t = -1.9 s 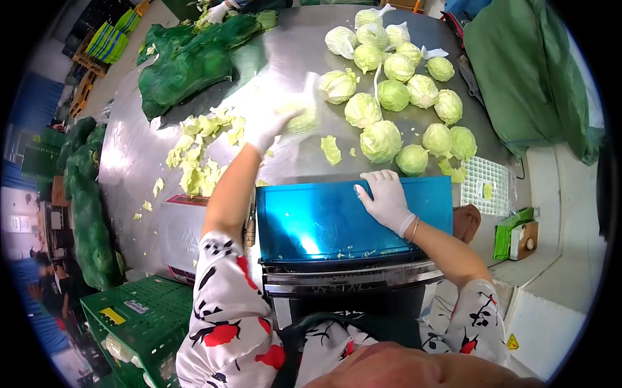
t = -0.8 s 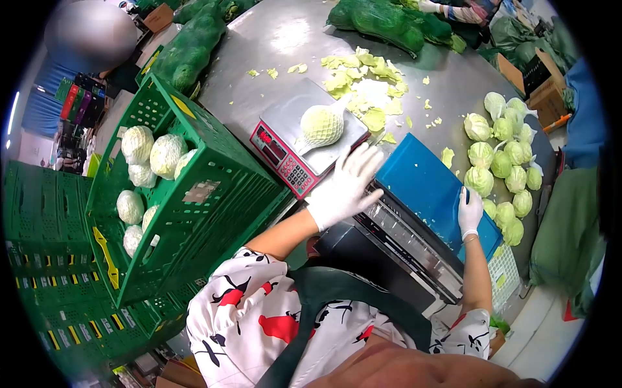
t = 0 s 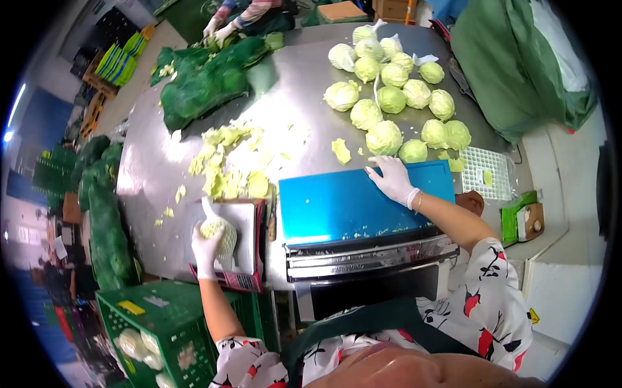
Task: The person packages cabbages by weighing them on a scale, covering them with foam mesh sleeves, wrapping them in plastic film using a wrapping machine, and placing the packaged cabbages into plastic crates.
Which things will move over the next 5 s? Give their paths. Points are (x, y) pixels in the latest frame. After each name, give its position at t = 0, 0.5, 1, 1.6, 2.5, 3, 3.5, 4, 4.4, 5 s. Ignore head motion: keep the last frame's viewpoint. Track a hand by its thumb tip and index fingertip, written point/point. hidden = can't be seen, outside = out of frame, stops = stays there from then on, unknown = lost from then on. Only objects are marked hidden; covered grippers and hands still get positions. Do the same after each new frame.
cabbage in white foam mesh: (218, 236) (219, 234) (216, 234) (212, 249) (272, 326) (250, 312) (217, 241) stops
pale green cabbage: (366, 68) (365, 67) (364, 67) (297, 149) (211, 247) (217, 231) (348, 213) (351, 212) (350, 214) (348, 222)
white foam mesh sleeve: (376, 88) (376, 88) (376, 88) (376, 88) (376, 88) (376, 88) (376, 88) (375, 92) (366, 83) (309, 114)
left hand: (221, 229)/(200, 223) (225, 233)/(202, 221) (221, 231)/(201, 222) (196, 252)/(201, 242) (255, 332)/(266, 313) (236, 320)/(240, 298) (213, 236)/(200, 236) (364, 222)/(341, 189) (365, 225)/(338, 194) (341, 246)/(321, 215)
right hand: (370, 167)/(373, 159) (363, 70)/(373, 62) (358, 72)/(360, 67) (298, 160)/(289, 133) (209, 250)/(193, 208) (219, 252)/(208, 215) (345, 229)/(351, 187) (383, 107)/(382, 108) (385, 108)/(381, 112) (355, 145)/(350, 139)

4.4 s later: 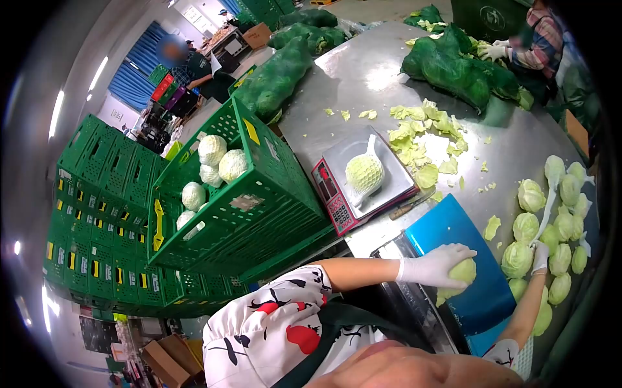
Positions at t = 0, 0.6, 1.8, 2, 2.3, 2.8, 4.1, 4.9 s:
pale green cabbage: (461, 271) (453, 273) (453, 273) (453, 273) (453, 273) (453, 273) (424, 293) (474, 295)
white foam mesh sleeve: (547, 209) (512, 185) (430, 368) (293, 280) (315, 306) (346, 353) (425, 291) (479, 283)
left hand: (461, 288)/(472, 251) (445, 280)/(468, 250) (368, 302)/(377, 305) (350, 291)/(359, 290) (380, 313)/(380, 313) (360, 330)/(366, 336) (426, 264)/(446, 273) (369, 172)/(360, 152)
right hand: (538, 241)/(532, 240) (515, 239)/(517, 231) (416, 308)/(425, 297) (383, 327)/(363, 318) (370, 322)/(378, 318) (395, 359)/(389, 348) (471, 291)/(473, 278) (484, 305)/(486, 290)

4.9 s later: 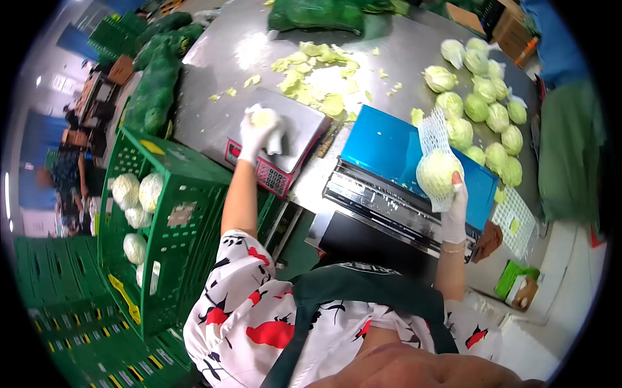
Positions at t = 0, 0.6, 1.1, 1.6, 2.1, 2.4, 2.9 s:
cabbage in white foam mesh: (265, 123) (412, 161) (408, 164) (408, 164) (411, 153) (416, 157) (367, 250)
pale green cabbage: (439, 174) (444, 182) (444, 189) (444, 189) (450, 177) (450, 173) (401, 270)
white foam mesh sleeve: (437, 161) (448, 170) (448, 177) (448, 177) (451, 168) (451, 169) (401, 269)
clear plastic wrapping film: hidden hidden (397, 214) (394, 237) (425, 183) (430, 180) (384, 259)
left hand: (279, 123)/(261, 111) (414, 177)/(403, 135) (349, 167)/(344, 145) (333, 207)/(339, 205) (392, 178)/(409, 125) (408, 170)/(408, 146) (362, 238)/(368, 252)
right hand: (456, 175)/(447, 164) (439, 188)/(467, 182) (466, 221)/(483, 217) (452, 270)/(451, 263) (446, 202)/(467, 159) (456, 187)/(457, 168) (419, 265)/(401, 261)

